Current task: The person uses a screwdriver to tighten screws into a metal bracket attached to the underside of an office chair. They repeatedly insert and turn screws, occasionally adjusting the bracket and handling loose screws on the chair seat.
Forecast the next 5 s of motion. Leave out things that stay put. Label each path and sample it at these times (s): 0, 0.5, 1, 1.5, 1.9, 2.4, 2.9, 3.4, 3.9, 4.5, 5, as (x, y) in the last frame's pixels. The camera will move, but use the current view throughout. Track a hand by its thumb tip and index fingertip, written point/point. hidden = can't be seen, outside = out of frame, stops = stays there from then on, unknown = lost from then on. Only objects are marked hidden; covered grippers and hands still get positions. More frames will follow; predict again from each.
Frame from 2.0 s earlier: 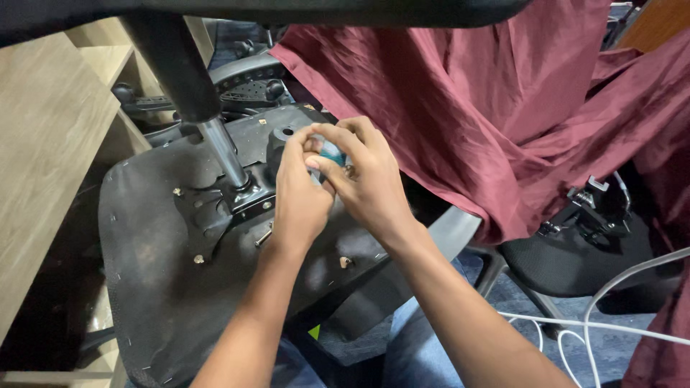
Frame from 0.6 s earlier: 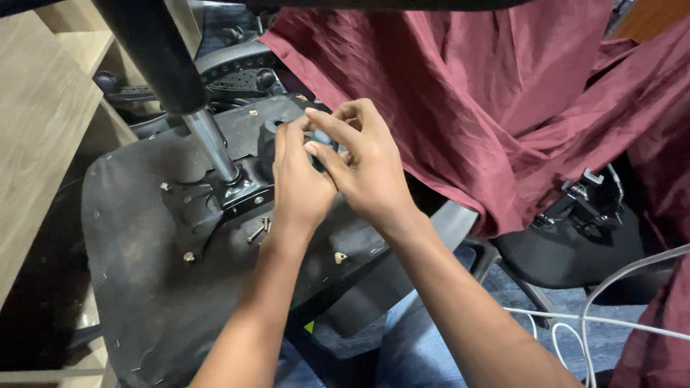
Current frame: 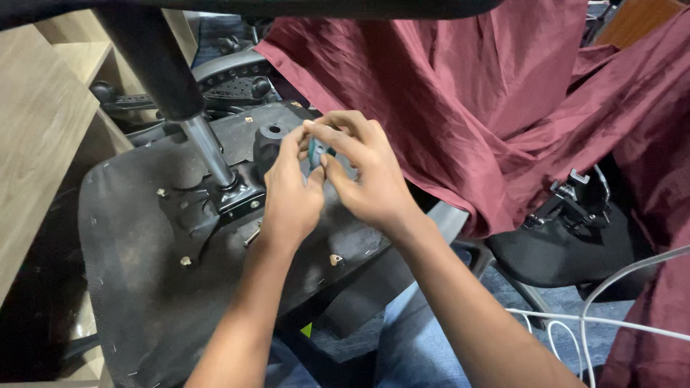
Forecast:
teal and grey screwdriver: (318, 155) (318, 156) (320, 157) (312, 157) (313, 160) (313, 159) (315, 160) (318, 160) (324, 152) (315, 146) (302, 151)
left hand: (327, 162)/(312, 125) (324, 167)/(311, 130) (325, 168)/(312, 136) (318, 165)/(308, 126) (322, 166)/(309, 132) (328, 165)/(306, 132) (319, 168)/(304, 136) (320, 188)/(311, 166) (316, 198)/(313, 194) (318, 201)/(312, 192) (310, 203)/(313, 192)
right hand: (323, 164)/(308, 125) (316, 164)/(311, 126) (310, 166)/(313, 134) (313, 164)/(306, 127) (311, 167)/(302, 131) (306, 174)/(306, 136) (316, 170)/(305, 133) (307, 167)/(308, 123) (309, 135)/(319, 104) (306, 124)/(315, 100) (301, 134)/(290, 102)

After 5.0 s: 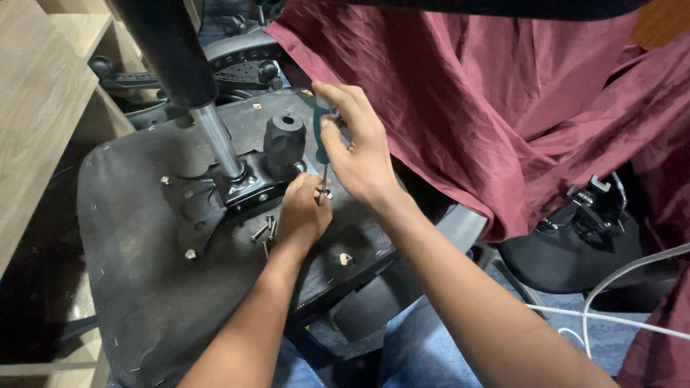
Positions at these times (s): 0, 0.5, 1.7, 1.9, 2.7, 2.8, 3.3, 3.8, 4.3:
left hand: (322, 194)/(325, 183) (318, 192)/(323, 182) (317, 188)/(321, 180) (316, 187)/(322, 179) (295, 173)/(309, 161) (297, 161)/(312, 146) (331, 148)/(316, 111) (331, 145)/(321, 104) (334, 155)/(334, 123)
right hand: (323, 121)/(314, 86) (323, 124)/(321, 94) (324, 127)/(316, 95) (318, 133)/(316, 105) (313, 131)/(315, 102) (320, 127)/(320, 103) (319, 125)/(315, 95) (323, 138)/(320, 99) (319, 144)/(322, 117)

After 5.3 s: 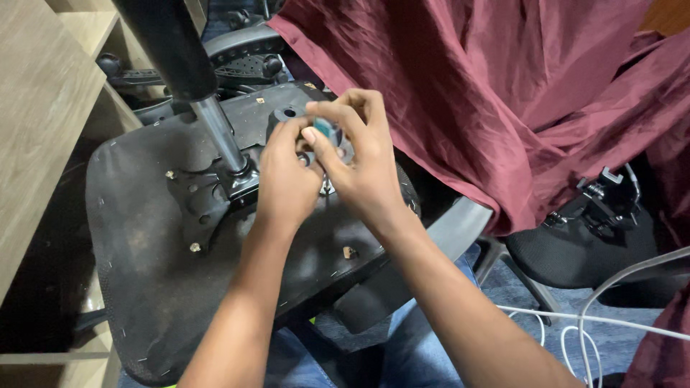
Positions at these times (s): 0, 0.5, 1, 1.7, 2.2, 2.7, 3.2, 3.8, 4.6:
left hand: (323, 151)/(314, 123) (334, 148)/(322, 120) (328, 150)/(324, 120) (329, 149)/(325, 111) (322, 141)/(318, 119) (330, 160)/(321, 117) (344, 158)/(330, 125) (331, 150)/(332, 112) (341, 153)/(330, 123)
right hand: (314, 136)/(316, 107) (314, 128)/(312, 100) (314, 122)/(309, 92) (324, 123)/(313, 93) (312, 144)/(305, 109) (320, 152)/(314, 110) (317, 155)/(314, 114) (331, 149)/(331, 112) (332, 162)/(331, 108)

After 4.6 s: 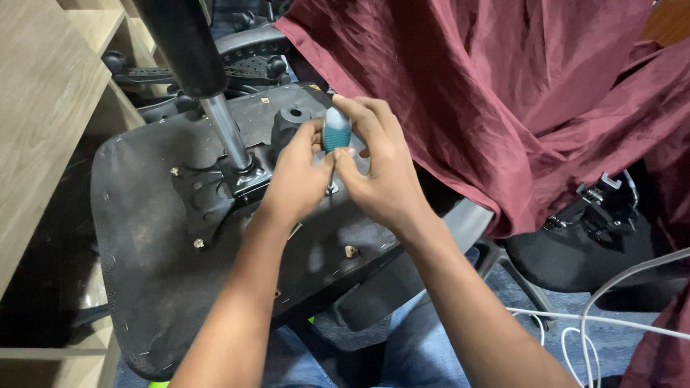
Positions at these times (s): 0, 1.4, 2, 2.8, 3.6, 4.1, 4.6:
teal and grey screwdriver: (336, 136) (364, 125) (353, 124) (336, 121) (341, 123) (333, 121) (329, 130)
left hand: (345, 149)/(334, 119) (338, 185)/(334, 173) (338, 185)/(336, 173) (319, 182)/(329, 169) (317, 180)/(327, 171) (318, 184)/(328, 176) (315, 184)/(328, 178)
right hand: (336, 157)/(336, 102) (355, 127)/(379, 82) (344, 138)/(360, 82) (336, 118)/(335, 75) (334, 118)/(342, 77) (329, 124)/(328, 76) (322, 146)/(333, 88)

